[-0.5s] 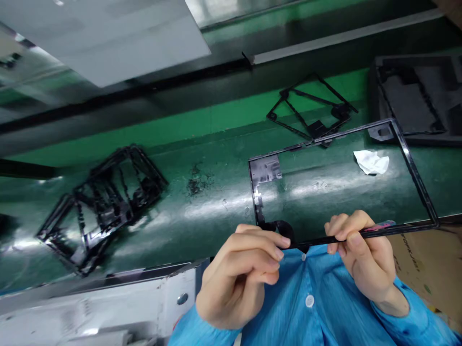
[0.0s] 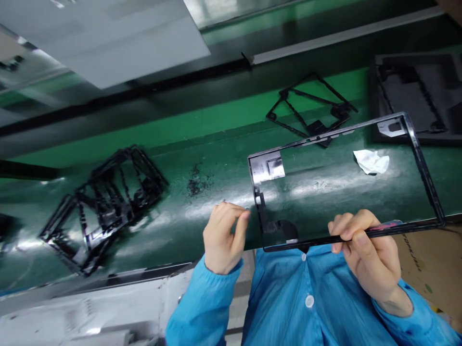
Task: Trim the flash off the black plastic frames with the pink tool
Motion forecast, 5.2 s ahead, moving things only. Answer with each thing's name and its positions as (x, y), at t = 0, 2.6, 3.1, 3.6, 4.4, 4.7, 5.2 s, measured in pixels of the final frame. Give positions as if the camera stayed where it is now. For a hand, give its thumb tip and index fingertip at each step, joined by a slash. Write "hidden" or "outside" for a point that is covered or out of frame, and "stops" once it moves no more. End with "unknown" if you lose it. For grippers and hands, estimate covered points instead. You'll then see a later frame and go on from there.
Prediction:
black rectangular plastic frame: (345, 184) hidden (316, 186) (300, 197) stops
pink-wrapped trimming blade: (381, 226) hidden (332, 217) (345, 195) (287, 153) stops
left hand: (247, 212)/(248, 225) (307, 237)/(300, 203) (266, 178)/(257, 152) (284, 187)/(281, 161) (273, 177)/(271, 154) stops

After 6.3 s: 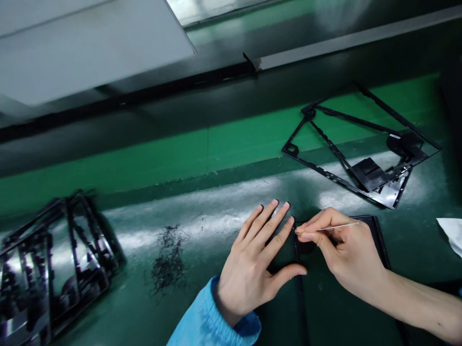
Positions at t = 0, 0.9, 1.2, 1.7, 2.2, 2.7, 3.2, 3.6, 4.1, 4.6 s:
pink-wrapped trimming blade: (328, 228) (329, 228) (328, 229) (329, 228) (305, 224) (298, 230) (302, 225) (297, 232) (303, 225) (298, 234)
right hand: (309, 229)/(302, 241) (308, 229)/(304, 239) (308, 230)/(303, 240) (307, 229)/(304, 238) (299, 230)/(300, 232) (300, 229)/(300, 234) (299, 231)/(302, 236) (301, 229)/(300, 238) (300, 230)/(303, 237) (302, 233)/(300, 242)

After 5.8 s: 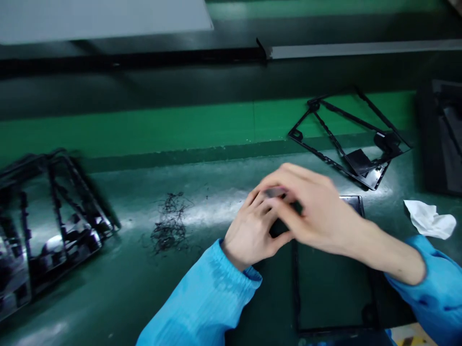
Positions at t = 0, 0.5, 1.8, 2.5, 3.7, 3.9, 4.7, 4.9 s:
pink-wrapped trimming blade: (275, 193) (307, 222) (308, 228) (306, 228) (323, 202) stops
right hand: (282, 197)/(272, 199) (300, 207)/(293, 211) (305, 205)/(294, 213) (305, 207)/(293, 216) (303, 205)/(300, 209) stops

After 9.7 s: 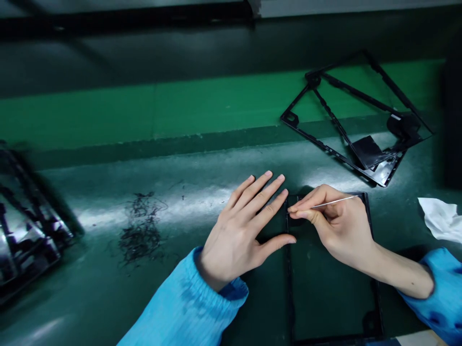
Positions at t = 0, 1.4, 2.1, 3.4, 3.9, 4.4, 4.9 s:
black rectangular plastic frame: (331, 266) (331, 266) (331, 279) hidden hidden hidden hidden
pink-wrapped trimming blade: (322, 205) (321, 206) (297, 193) hidden hidden hidden hidden
left hand: (296, 237)/(291, 193) (296, 238)/(289, 193) (294, 233)/(287, 212) unknown
right hand: (299, 207)/(295, 217) (298, 209)/(294, 220) (307, 193)/(303, 200) unknown

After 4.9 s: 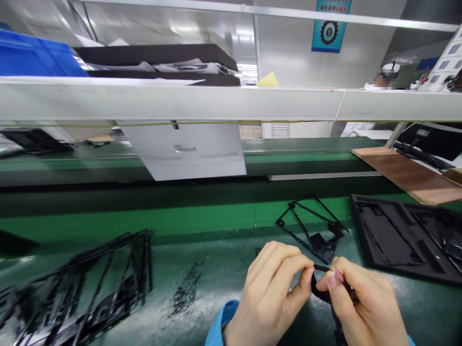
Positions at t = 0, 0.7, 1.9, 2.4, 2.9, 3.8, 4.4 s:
black rectangular plastic frame: (302, 309) (292, 314) (294, 314) (295, 318) (293, 320) (295, 322) (295, 324)
pink-wrapped trimming blade: (338, 277) (348, 272) (368, 271) (356, 312) (356, 314) (360, 310) (361, 308)
left hand: (305, 263)/(313, 270) (299, 262)/(306, 275) (303, 270)/(310, 259) (301, 278)/(291, 296) (303, 286)/(288, 297) (303, 285)/(288, 295) (301, 282)/(288, 294)
right hand: (328, 274)/(324, 297) (330, 266)/(324, 295) (345, 266)/(338, 294) (330, 288)/(326, 312) (325, 290)/(324, 311) (330, 293)/(329, 315) (330, 292)/(331, 316)

